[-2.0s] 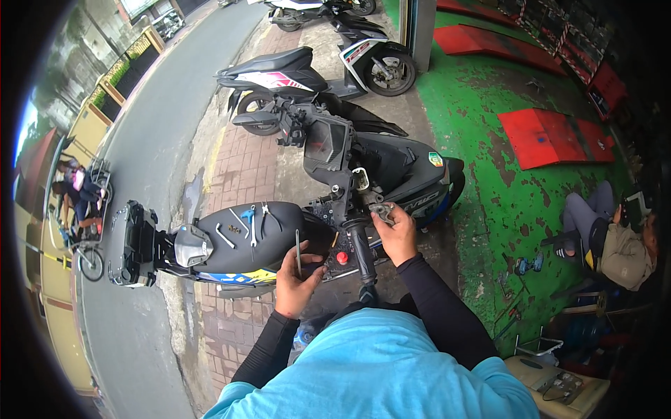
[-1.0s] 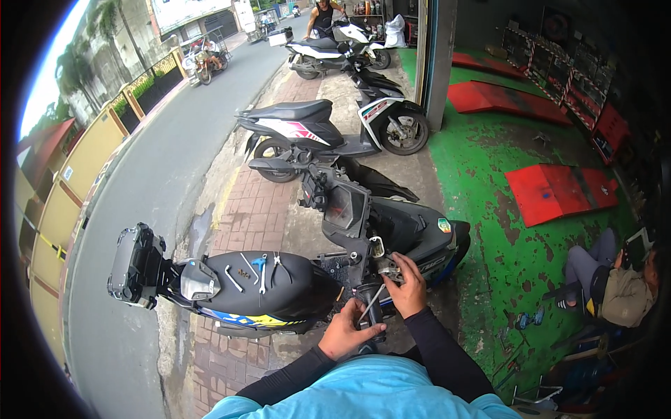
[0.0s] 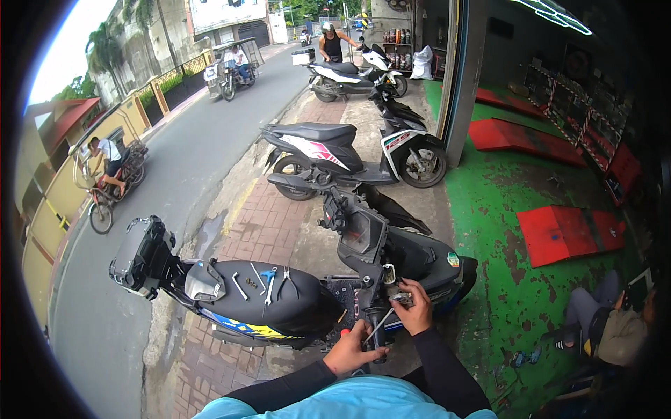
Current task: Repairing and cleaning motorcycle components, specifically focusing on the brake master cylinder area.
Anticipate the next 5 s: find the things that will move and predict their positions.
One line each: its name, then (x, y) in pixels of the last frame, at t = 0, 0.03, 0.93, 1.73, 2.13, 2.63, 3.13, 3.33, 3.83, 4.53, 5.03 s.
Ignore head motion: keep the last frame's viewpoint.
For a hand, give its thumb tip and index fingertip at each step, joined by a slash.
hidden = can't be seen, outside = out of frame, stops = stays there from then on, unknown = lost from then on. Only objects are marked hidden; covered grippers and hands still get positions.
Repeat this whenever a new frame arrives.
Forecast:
silver brake lever: (402, 299) (402, 299) (402, 295) (418, 303) (464, 326) (479, 351) (387, 393) (372, 408) (306, 412) (347, 355) (340, 357)
long black-handled screwdriver: (375, 328) (375, 328) (370, 327) (352, 322) (432, 322) (484, 337) (389, 383) (375, 394) (300, 407) (343, 346) (335, 347)
red and black screwdriver: hidden hidden hidden (507, 398) (507, 398) (507, 398) (501, 402) (498, 404) (467, 372) (402, 330) (399, 326)
left hand: (384, 352)/(369, 338) (384, 352)/(369, 338) (378, 352)/(366, 335) (364, 340)/(359, 332) (442, 347)/(442, 330) (485, 350)/(477, 353) (389, 392)/(384, 396) (377, 407)/(366, 409) (312, 415)/(310, 414) (370, 350)/(341, 322) (363, 352)/(329, 323)
right hand: (394, 303)/(402, 290) (394, 303)/(402, 290) (393, 301)/(403, 285) (409, 308)/(424, 299) (457, 350)/(469, 341) (501, 381)/(498, 381) (488, 405)/(489, 409) (482, 405)/(482, 408) (467, 385)/(462, 380) (402, 345)/(403, 326) (398, 341)/(403, 322)

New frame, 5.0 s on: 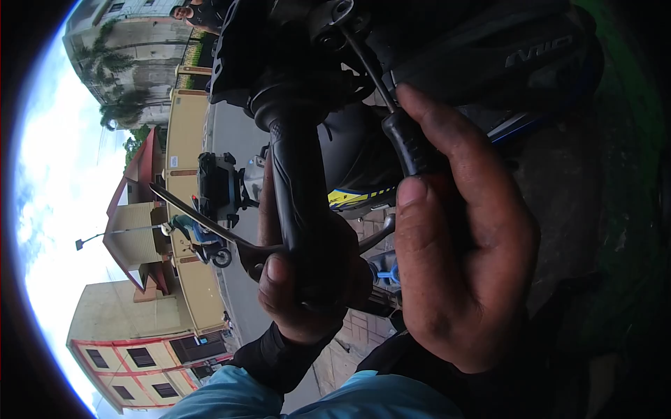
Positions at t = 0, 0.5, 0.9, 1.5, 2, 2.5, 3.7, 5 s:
silver brake lever: (257, 258) (264, 255) (261, 257) (265, 260) (286, 258) (298, 251) (283, 250) (282, 252)
long black-handled screwdriver: (225, 235) (232, 228) (228, 233) (228, 233) (248, 229) (265, 219) (248, 219) (247, 221)
red and black screwdriver: (398, 119) (402, 116) (393, 114) (406, 111) (357, 65) (371, 127) (398, 103) (390, 130)
left hand: (261, 250)/(278, 168) (252, 255)/(286, 159) (247, 258)/(283, 160) (266, 267)/(288, 159) (293, 249)/(296, 154) (317, 248)/(320, 153) (308, 248)/(309, 147) (301, 250)/(300, 152)
right hand: (420, 189)/(421, 98) (425, 180)/(419, 96) (423, 184)/(410, 94) (428, 178)/(407, 92) (413, 178)/(364, 79) (432, 214)/(396, 120) (436, 196)/(420, 109) (418, 161)/(402, 122)

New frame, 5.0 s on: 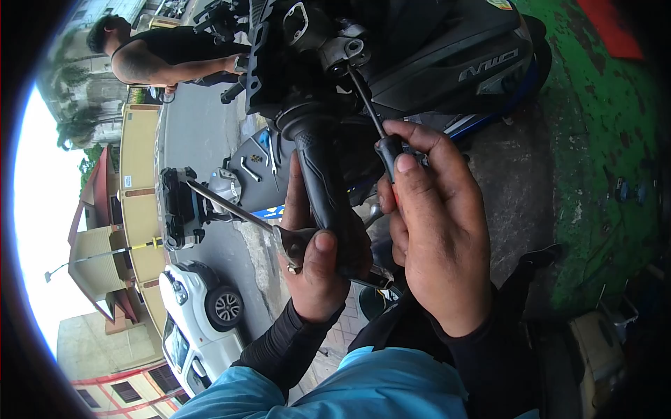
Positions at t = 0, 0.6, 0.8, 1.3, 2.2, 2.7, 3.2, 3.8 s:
silver brake lever: (294, 246) (313, 240) (318, 242) (313, 244) (324, 230) (326, 227) stops
long black-handled screwdriver: (259, 223) (285, 217) (289, 219) (287, 220) (301, 208) (302, 205) stops
red and black screwdriver: (386, 142) (374, 138) (369, 134) (361, 127) (365, 130) (381, 111) (383, 114) (386, 103)
left hand: (325, 236)/(290, 161) (339, 233)/(313, 155) (344, 237)/(318, 155) (348, 233)/(315, 155) (354, 223)/(313, 154) (356, 224)/(319, 154) stops
right hand: (404, 162)/(386, 135) (390, 154)/(376, 126) (380, 143)/(370, 126) (370, 144)/(370, 123) (373, 154)/(381, 127) (404, 158)/(397, 120) (403, 161)/(395, 122) (410, 158)/(398, 117)

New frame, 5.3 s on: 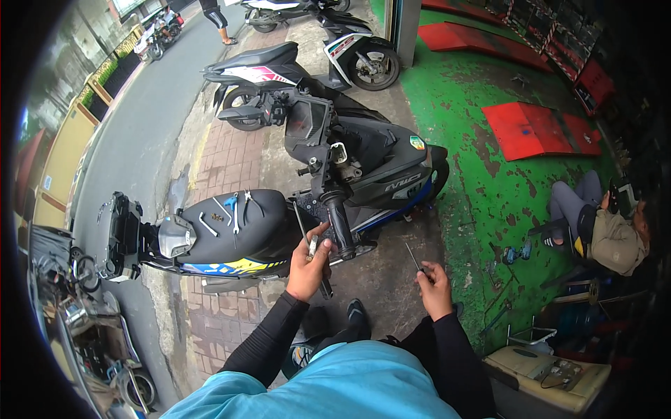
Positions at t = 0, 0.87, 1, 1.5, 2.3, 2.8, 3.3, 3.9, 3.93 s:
silver brake lever: (313, 246) (361, 290) (375, 284) (394, 285) (417, 303) (410, 321) (453, 268) (459, 251) (456, 250)
long black-handled screwdriver: (305, 236) (368, 282) (380, 277) (395, 277) (408, 300) (404, 314) (449, 273) (444, 264) (441, 264)
red and black screwdriver: (420, 268) (460, 358) (464, 353) (468, 331) hidden hidden hidden hidden hidden
left hand: (330, 242)/(327, 226) (361, 301)/(354, 295) (371, 294)/(369, 289) (399, 292)/(391, 292) (416, 307)/(409, 312) (413, 320)/(407, 322) (462, 284)/(452, 278) (469, 263)/(458, 263) (465, 262)/(454, 262)
right hand: (421, 275)/(424, 266) (459, 358)/(457, 359) (464, 354)/(461, 354) (466, 332)/(465, 332) (487, 293)/(491, 293) (488, 241)/(489, 238) (482, 271)/(483, 268) (467, 244)/(460, 247) (462, 243)/(455, 247)

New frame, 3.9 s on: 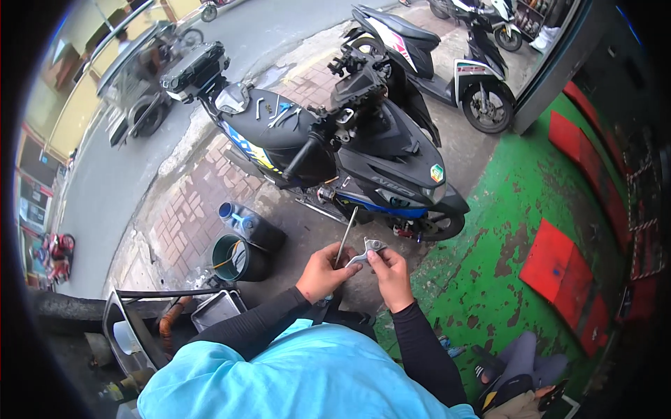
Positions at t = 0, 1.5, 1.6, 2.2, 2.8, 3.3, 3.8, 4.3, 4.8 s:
silver brake lever: (363, 255) (338, 166) (338, 166) (339, 163) (339, 152) (340, 153) (343, 152) (347, 152) (349, 151)
long black-handled screwdriver: (341, 249) (320, 176) (320, 176) (321, 172) (328, 166) (340, 160) (343, 156) (345, 152) (347, 149)
small pivot bolt: hidden (385, 161) (385, 161) (377, 153) (348, 144) hidden hidden hidden hidden
left hand: (359, 268)/(353, 260) (333, 181)/(330, 176) (333, 180)/(330, 175) (335, 174)/(332, 173) (339, 169)/(336, 164) (342, 165)/(339, 162) (344, 162)/(341, 160) stops
right hand: (370, 254)/(367, 254) (389, 159)/(384, 157) unknown

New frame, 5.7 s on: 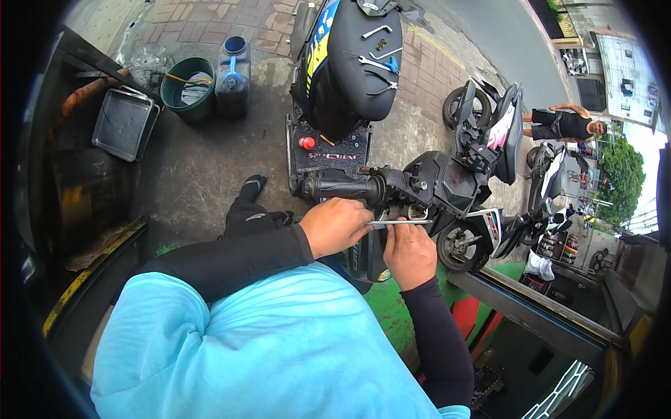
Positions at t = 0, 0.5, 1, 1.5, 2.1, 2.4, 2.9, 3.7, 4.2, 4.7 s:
silver brake lever: (379, 226) (374, 221) (370, 219) (358, 221) stops
long black-handled screwdriver: (380, 223) (373, 219) (348, 218) (360, 168) (373, 118) (419, 292) (273, 294) (275, 310) hidden hidden
metal socket wrench: hidden hidden hidden hidden (227, 303) (227, 303) (227, 303) (216, 289) (268, 320) (394, 298)
left hand: (368, 230)/(366, 223) (366, 228)/(363, 219) (343, 224)/(345, 212) (332, 153)/(336, 144) (358, 107)/(372, 77) (401, 255)/(409, 233) (264, 283)/(271, 285) (268, 281)/(281, 288) (285, 308)/(305, 307) (337, 218)/(351, 201)
right hand: (392, 227)/(398, 230) (389, 224)/(394, 230) (386, 247)/(385, 252) (243, 323)/(236, 325) (194, 286)/(189, 281) (214, 290)/(214, 288) (220, 282)/(219, 288) (209, 273)/(205, 270) (264, 313)/(263, 311) (402, 306)/(413, 306)

